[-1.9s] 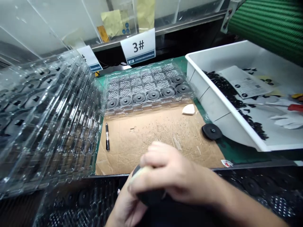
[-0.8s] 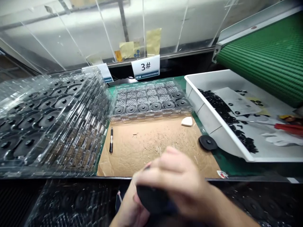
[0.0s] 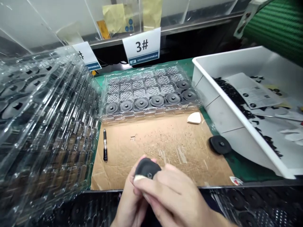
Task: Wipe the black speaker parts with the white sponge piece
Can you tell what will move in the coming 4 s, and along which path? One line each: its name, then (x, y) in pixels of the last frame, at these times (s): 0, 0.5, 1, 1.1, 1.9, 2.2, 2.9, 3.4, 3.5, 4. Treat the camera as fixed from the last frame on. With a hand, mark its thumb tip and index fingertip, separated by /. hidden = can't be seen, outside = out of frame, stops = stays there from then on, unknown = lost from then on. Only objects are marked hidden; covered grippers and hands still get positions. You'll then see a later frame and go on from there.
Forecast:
white sponge wedge: (139, 179) (163, 160) (148, 145) (157, 135) (162, 143) stops
black speaker part: (148, 173) (151, 151) (152, 156) (150, 148) (163, 188) (170, 206) (183, 213) outside (242, 220) (272, 218)
left hand: (140, 182)/(142, 160) (144, 153)/(148, 140) (146, 149)/(155, 147) (142, 146)/(154, 141) (165, 206)/(134, 159) outside/(142, 164) outside/(150, 166) (205, 208)/(203, 181) (198, 194)/(199, 176) unknown
right hand: (153, 195)/(138, 187) (167, 152)/(157, 153) (150, 136)/(143, 143) (159, 128)/(151, 128) (170, 169)/(163, 165) (181, 206)/(173, 197) (199, 219)/(196, 215) (218, 195)/(218, 203) (241, 202)/(240, 204) (292, 220)/(295, 220)

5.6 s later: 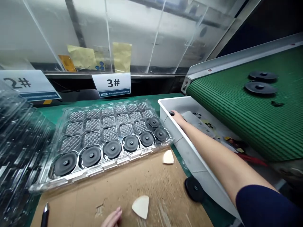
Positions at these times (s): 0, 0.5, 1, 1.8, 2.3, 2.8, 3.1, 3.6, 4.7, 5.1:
white sponge wedge: (141, 206) (141, 206) (141, 206) hidden hidden outside outside outside outside outside
black speaker part: (172, 113) (190, 181) outside outside outside outside outside outside outside outside
right hand: (168, 111)/(170, 109) (192, 195)/(186, 160) outside unknown

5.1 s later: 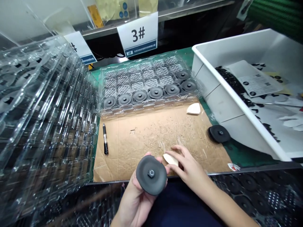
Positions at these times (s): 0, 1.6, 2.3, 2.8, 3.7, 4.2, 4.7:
white sponge wedge: (170, 160) (163, 151) (156, 169) (148, 189) (142, 181) (161, 164) (150, 158)
black speaker part: (151, 175) (159, 183) (158, 174) (157, 168) (145, 172) (153, 180) (160, 183)
left hand: (137, 176)/(147, 155) (142, 184)/(155, 163) unknown
right hand: (170, 163)/(165, 155) (176, 157)/(161, 155) (176, 181)/(156, 182) (164, 183)/(148, 181) (146, 186)/(132, 181) (178, 175)/(159, 172) (169, 166)/(150, 169)

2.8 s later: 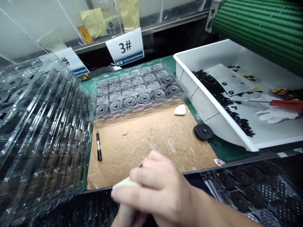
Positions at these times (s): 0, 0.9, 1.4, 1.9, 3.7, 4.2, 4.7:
white sponge wedge: (125, 184) (117, 181) (127, 164) (124, 157) (151, 167) (124, 173) (137, 188)
black speaker part: (142, 168) (131, 173) (136, 179) (141, 181) (133, 175) (134, 183) (145, 195)
left hand: (132, 176)/(151, 174) (125, 178)/(127, 155) (123, 190)/(133, 159) (128, 182)/(143, 166) (119, 182)/(128, 157) (135, 176)/(135, 157) (136, 186)/(143, 170)
right hand: (139, 178)/(126, 178) (126, 183)/(114, 180) (150, 170)/(137, 169) (144, 163)/(130, 168) (156, 161)/(149, 159) (137, 182)/(124, 176) (150, 186)/(134, 189)

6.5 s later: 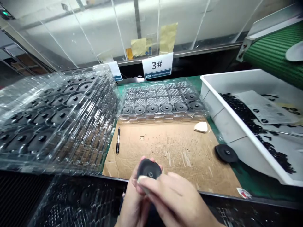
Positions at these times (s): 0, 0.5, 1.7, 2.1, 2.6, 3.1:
white sponge wedge: (143, 183) (177, 165) (179, 152) (177, 156) stops
black speaker part: (150, 173) outside (163, 155) (167, 204) hidden outside
left hand: (141, 178)/(144, 160) outside/(139, 189) (173, 179)/(131, 125) (182, 226)/(132, 156) unknown
right hand: (157, 191)/(143, 181) (175, 164)/(171, 158) (186, 164)/(183, 152) (195, 166)/(191, 153) unknown

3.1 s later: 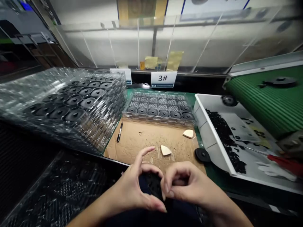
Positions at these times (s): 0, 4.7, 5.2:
black speaker part: (280, 82) hidden (159, 138)

